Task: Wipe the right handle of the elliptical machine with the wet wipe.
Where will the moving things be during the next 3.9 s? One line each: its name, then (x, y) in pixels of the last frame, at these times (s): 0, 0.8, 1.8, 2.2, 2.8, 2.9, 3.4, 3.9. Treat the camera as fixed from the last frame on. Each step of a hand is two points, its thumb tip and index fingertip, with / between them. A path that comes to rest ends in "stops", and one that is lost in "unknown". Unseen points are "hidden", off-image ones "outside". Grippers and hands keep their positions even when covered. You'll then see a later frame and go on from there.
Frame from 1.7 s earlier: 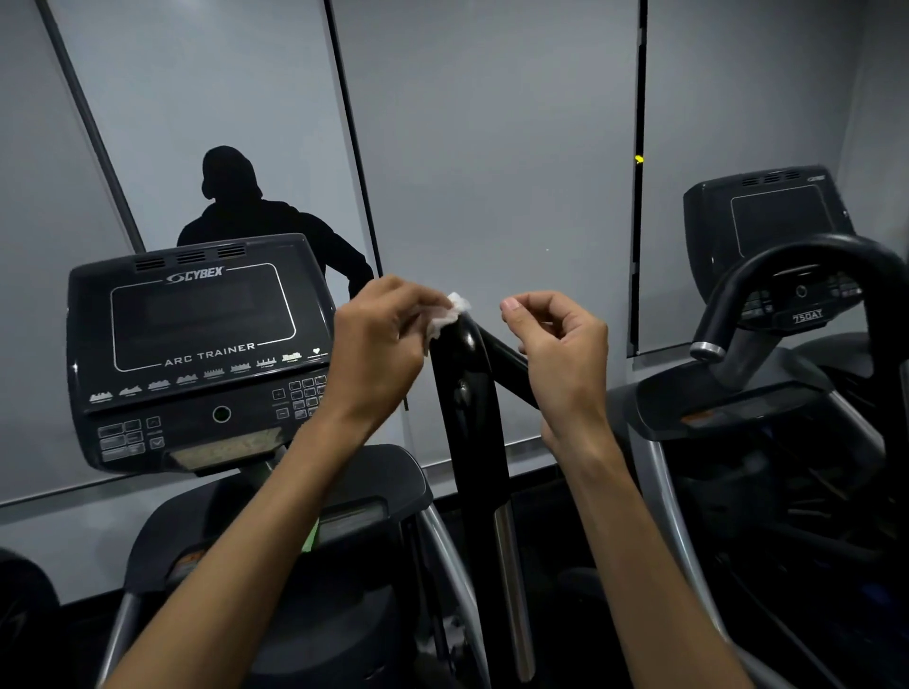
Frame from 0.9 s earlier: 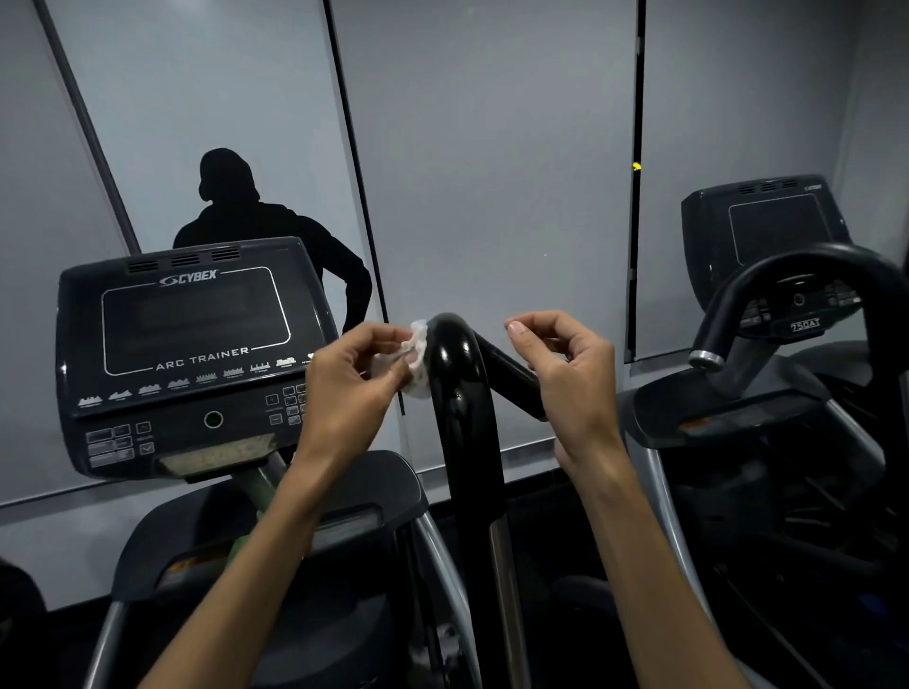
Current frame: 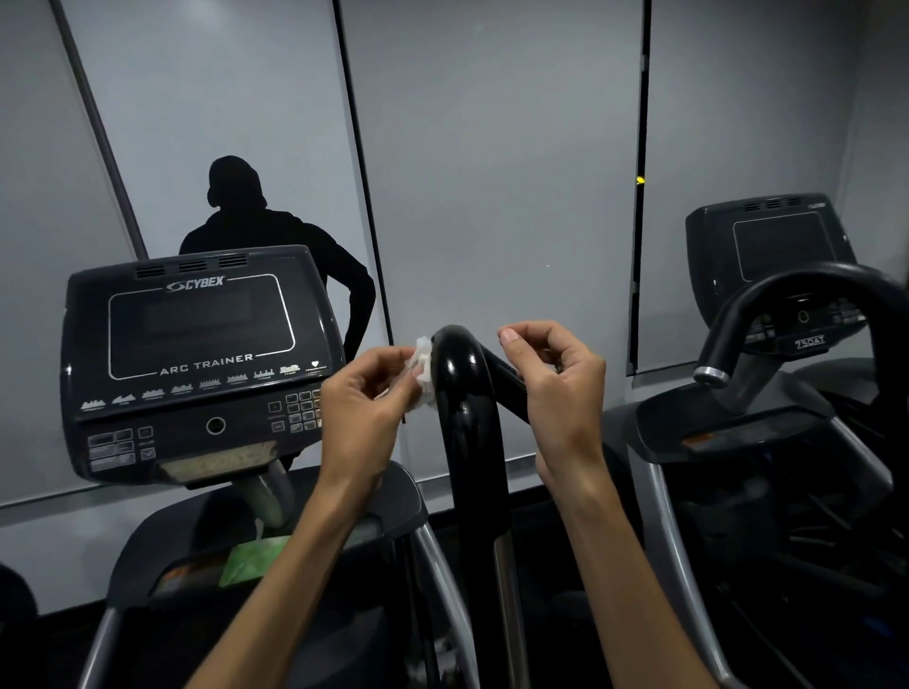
white wet wipe: (422, 368) (481, 361) (481, 367) (467, 388) (423, 392) (425, 402) (416, 375) (442, 408)
left hand: (423, 369)/(423, 353) (466, 363)/(479, 357) (461, 365)/(480, 369) (427, 391)/(460, 398) (435, 406)/(430, 389) (438, 409)/(435, 389) (429, 373)/(433, 357) (429, 406)/(426, 386)
right hand: (507, 331)/(502, 339) (513, 336)/(507, 345) (551, 341)/(545, 350) (531, 349)/(525, 356) (518, 386)/(510, 384) (525, 384)/(518, 383) (525, 396)/(517, 396) (506, 419)/(506, 401)

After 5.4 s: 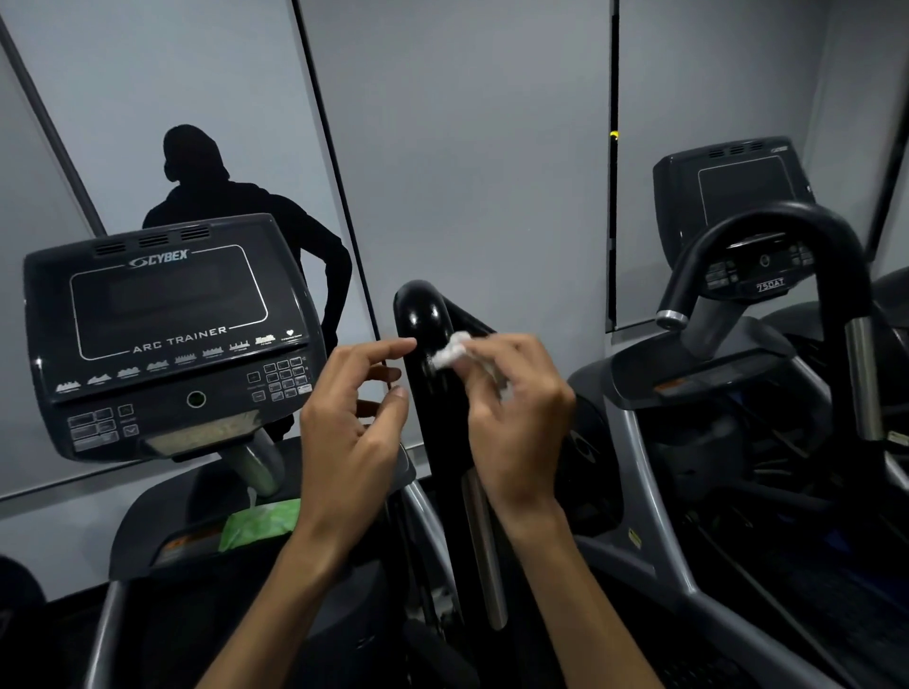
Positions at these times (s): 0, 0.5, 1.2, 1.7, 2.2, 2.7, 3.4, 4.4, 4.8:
white wet wipe: (453, 351) (459, 329) (475, 383) (472, 367) (467, 341) (460, 350) (448, 364) (438, 408) (459, 419)
left hand: (405, 384)/(418, 344) (413, 390)/(419, 340) (425, 427)/(406, 326) (431, 413)/(421, 338) (435, 414)/(420, 339) (435, 417)/(416, 340) (423, 411)/(411, 342) (390, 431)/(394, 366) (404, 428)/(411, 369)
right hand: (460, 352)/(457, 341) (449, 323)/(453, 314) (469, 385)/(473, 386) (468, 368)/(465, 369) (460, 350)/(449, 341) (438, 413)/(421, 397) (453, 365)/(457, 349) (442, 415)/(441, 396) (475, 421)/(468, 409)

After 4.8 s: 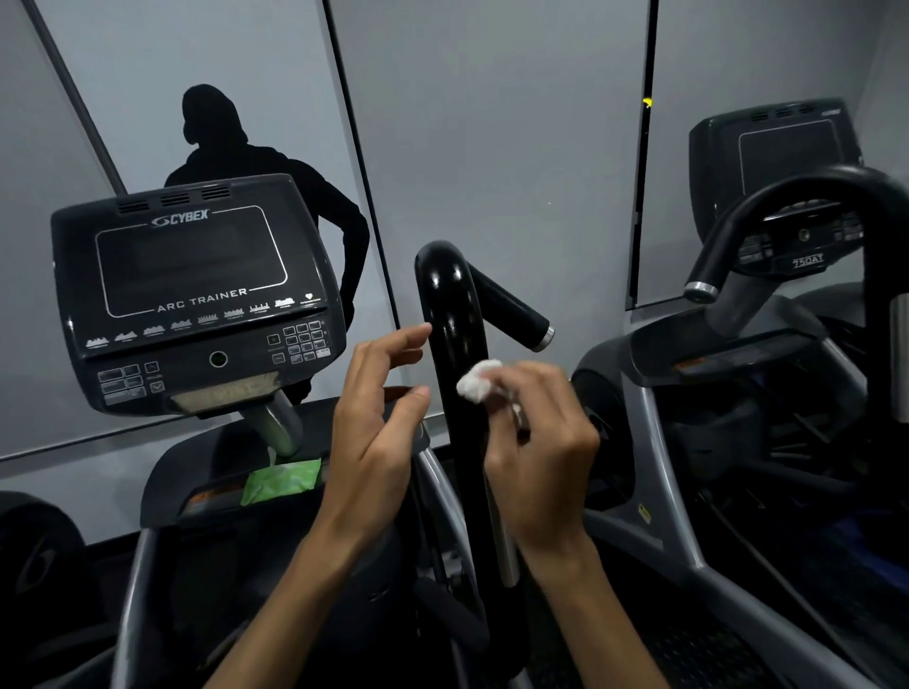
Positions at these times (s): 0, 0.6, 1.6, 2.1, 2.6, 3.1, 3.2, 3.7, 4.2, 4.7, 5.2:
white wet wipe: (479, 381) (489, 364) (485, 354) (447, 358) (464, 374) (486, 314) (462, 257) (443, 265) (461, 285) (477, 269) (492, 305)
left hand: (423, 386)/(432, 328) (466, 426)/(432, 324) (464, 423)/(439, 324) (468, 423)/(438, 328) (460, 422)/(438, 325) (458, 423)/(438, 327) (459, 424)/(438, 324) (449, 400)/(435, 321) (432, 406)/(435, 311) (445, 407)/(443, 318) (448, 403)/(443, 327)
right hand: (494, 384)/(488, 371) (495, 372)/(487, 358) (491, 360)/(491, 352) (463, 363)/(459, 346) (484, 381)/(471, 367) (484, 313)/(483, 304) (460, 256)/(464, 252) (441, 267)/(441, 261) (459, 284)/(464, 280) (468, 267)/(472, 265) (485, 312)/(479, 306)

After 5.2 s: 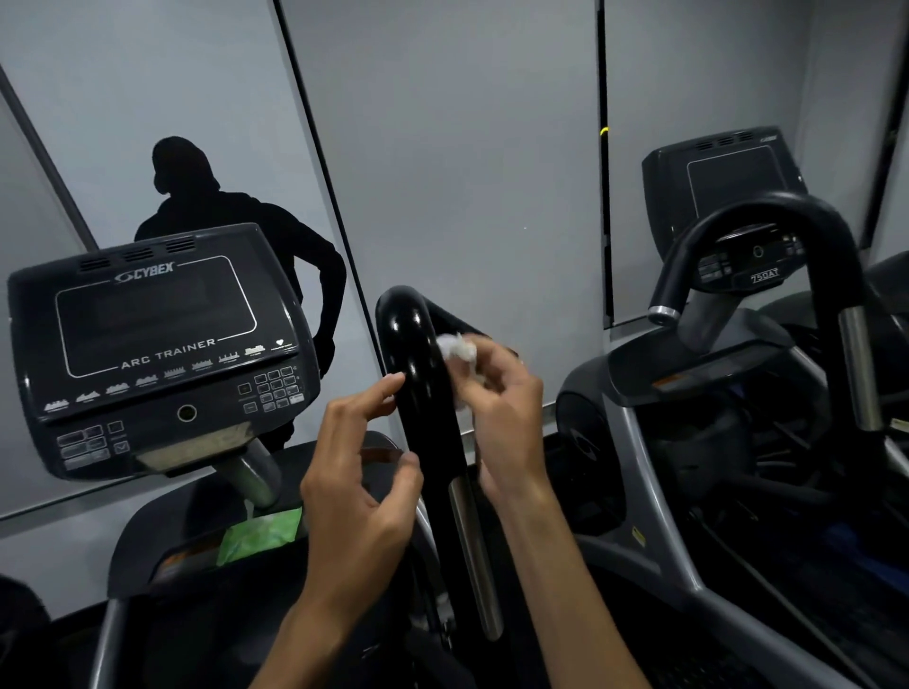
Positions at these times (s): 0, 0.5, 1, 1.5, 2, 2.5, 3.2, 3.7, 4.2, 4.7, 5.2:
white wet wipe: (456, 349) (456, 360) (463, 377) (426, 427) (431, 412) (425, 429) (425, 399) (441, 339) (444, 348) (430, 329) (387, 321)
left hand: (414, 454)/(404, 378) (409, 461)/(400, 381) (410, 461)/(403, 386) (422, 438)/(408, 394) (418, 431)/(419, 405) (408, 437)/(407, 424) (416, 408)/(413, 397) (433, 336)/(425, 339) (425, 355)/(423, 358) (413, 338)/(414, 335) (382, 318)/(371, 322)
right hand: (449, 357)/(443, 351) (449, 366)/(433, 361) (457, 384)/(448, 378) (466, 412)/(425, 407) (488, 405)/(470, 401) (480, 393)/(465, 390) (450, 398)/(442, 387) (460, 403)/(452, 391) (460, 412)/(453, 404) (463, 420)/(453, 411) (470, 421)/(456, 414)

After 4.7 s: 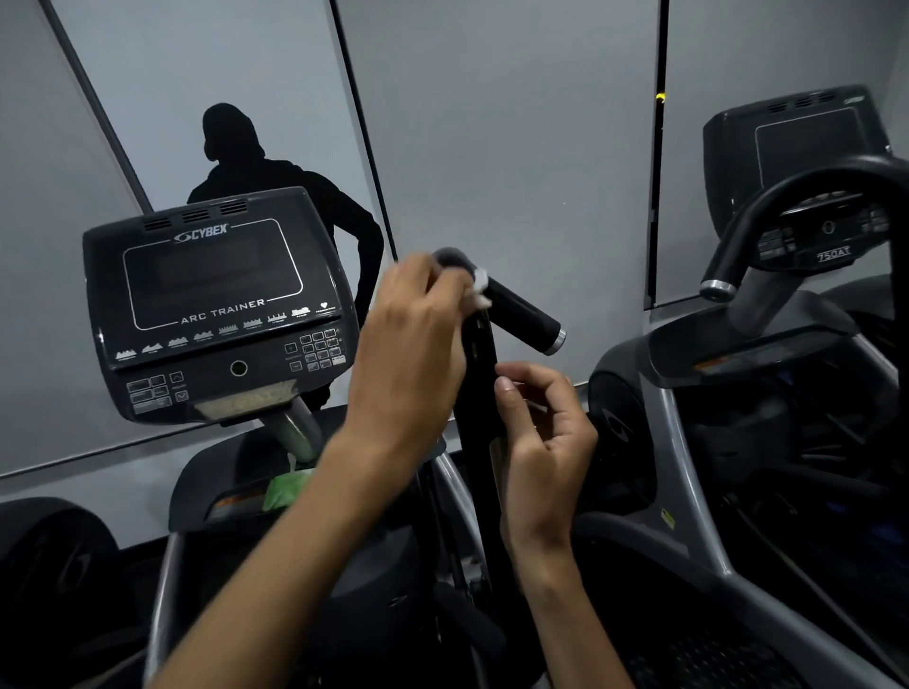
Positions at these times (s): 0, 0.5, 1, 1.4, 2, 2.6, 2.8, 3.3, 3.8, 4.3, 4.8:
white wet wipe: (477, 288) (435, 280) (430, 346) (419, 327) (444, 412) (489, 388) (504, 379) (503, 374) (434, 387) (448, 404) (473, 433)
left hand: (460, 297)/(462, 294) (431, 277)/(419, 281) (429, 342)/(428, 355) (423, 324)/(429, 324) (464, 398)/(465, 388) (485, 372)/(480, 363) (504, 368)/(490, 364) (508, 363)/(493, 357) (437, 379)/(443, 380) (448, 393)/(437, 389) (465, 435)/(461, 427)
right hand: (507, 380)/(497, 370) (513, 382)/(500, 374) (482, 397)/(497, 372) (479, 401)/(496, 379) (502, 400)/(505, 384) (512, 404)/(510, 392) (534, 402)/(530, 390) (530, 405)/(524, 397) (488, 420)/(493, 400) (479, 398)/(491, 382) (489, 397)/(500, 371)

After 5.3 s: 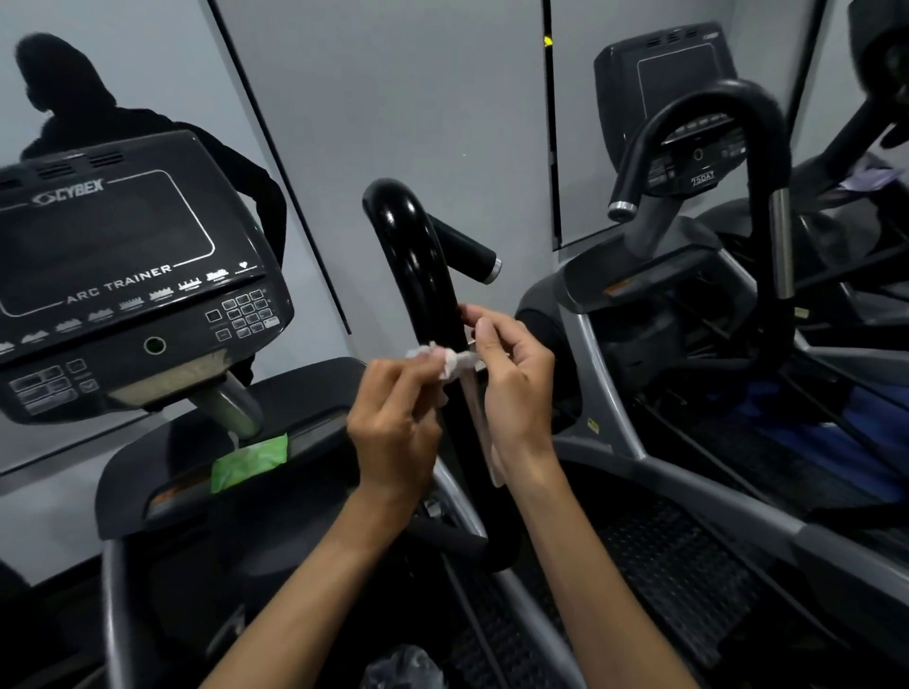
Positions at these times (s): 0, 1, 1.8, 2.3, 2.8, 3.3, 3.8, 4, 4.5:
white wet wipe: (446, 364) (464, 353) (475, 337) (465, 344) (473, 342) (459, 317) (460, 326) (452, 312) (458, 342)
left hand: (432, 366)/(433, 359) (462, 349)/(463, 345) (426, 376)/(432, 301) (427, 379)/(430, 301) (435, 376)/(429, 301) (436, 377)/(430, 303) (440, 376)/(431, 301) (437, 377)/(431, 302) (430, 377)/(433, 300)
right hand: (480, 321)/(461, 303) (472, 371)/(483, 347) (472, 334)/(487, 315) (459, 352)/(471, 338) (470, 348)/(476, 341) (468, 327)/(467, 311) (457, 330)/(449, 324) (451, 316)/(420, 314) (462, 344)/(461, 322)

